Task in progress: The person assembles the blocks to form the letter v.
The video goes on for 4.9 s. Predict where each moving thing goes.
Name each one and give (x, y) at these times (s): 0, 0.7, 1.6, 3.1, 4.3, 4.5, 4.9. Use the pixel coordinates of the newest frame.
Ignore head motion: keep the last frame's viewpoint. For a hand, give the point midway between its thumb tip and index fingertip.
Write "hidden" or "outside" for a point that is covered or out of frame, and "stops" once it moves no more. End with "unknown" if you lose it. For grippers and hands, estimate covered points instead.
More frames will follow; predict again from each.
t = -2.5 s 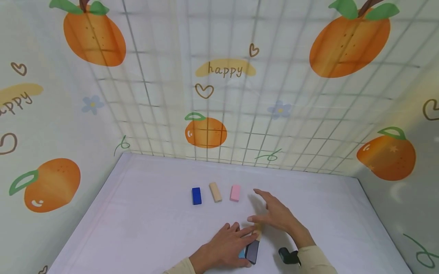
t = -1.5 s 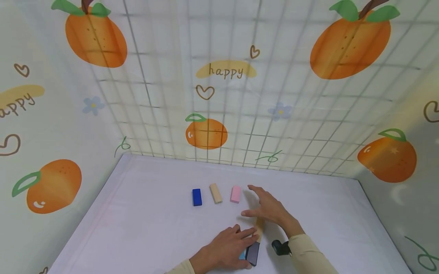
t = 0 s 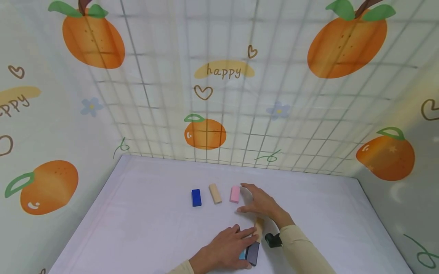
pink block: (235, 194) (235, 194) (235, 194) (239, 193) (249, 195) (250, 196) (255, 197)
right hand: (252, 194) (250, 195) (248, 192) (253, 190) (262, 193) (263, 194) (267, 196)

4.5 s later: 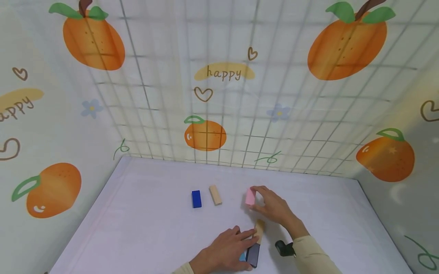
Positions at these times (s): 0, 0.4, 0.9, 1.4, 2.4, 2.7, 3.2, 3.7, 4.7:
pink block: (250, 197) (255, 199) (259, 202) (261, 206) (261, 211) stops
right hand: (263, 195) (268, 197) (272, 200) (274, 203) (273, 208) stops

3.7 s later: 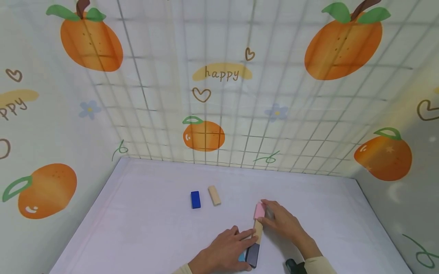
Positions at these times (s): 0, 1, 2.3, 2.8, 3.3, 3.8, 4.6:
left hand: (268, 248) (263, 242) (251, 234) (246, 228) (243, 224) (240, 219) (236, 208)
right hand: (272, 206) (271, 207) (264, 220) (262, 226) (261, 229) (261, 232) unknown

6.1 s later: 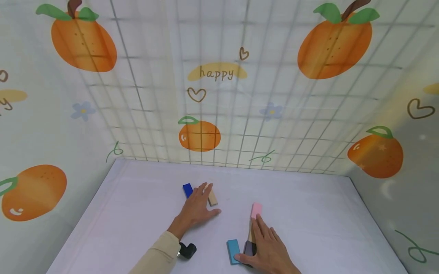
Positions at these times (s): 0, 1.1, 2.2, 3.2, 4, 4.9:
plain wooden block: (212, 197) (212, 196) (213, 197) (222, 202) (225, 210) (228, 217)
left hand: (230, 194) (228, 192) (230, 194) (238, 199) (242, 207) (244, 213)

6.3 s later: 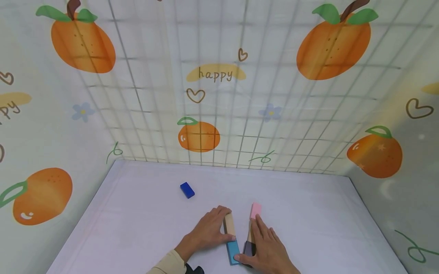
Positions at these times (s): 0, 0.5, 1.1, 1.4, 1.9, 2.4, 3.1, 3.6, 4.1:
left hand: (247, 220) (248, 222) (247, 222) (248, 222) (248, 222) (248, 222) (247, 220) (244, 213) (242, 209)

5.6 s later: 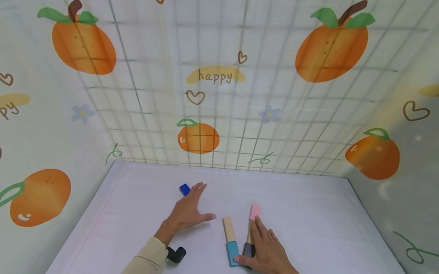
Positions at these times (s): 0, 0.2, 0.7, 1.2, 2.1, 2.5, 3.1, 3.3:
left hand: (225, 196) (222, 195) (216, 193) (212, 191) (206, 188) stops

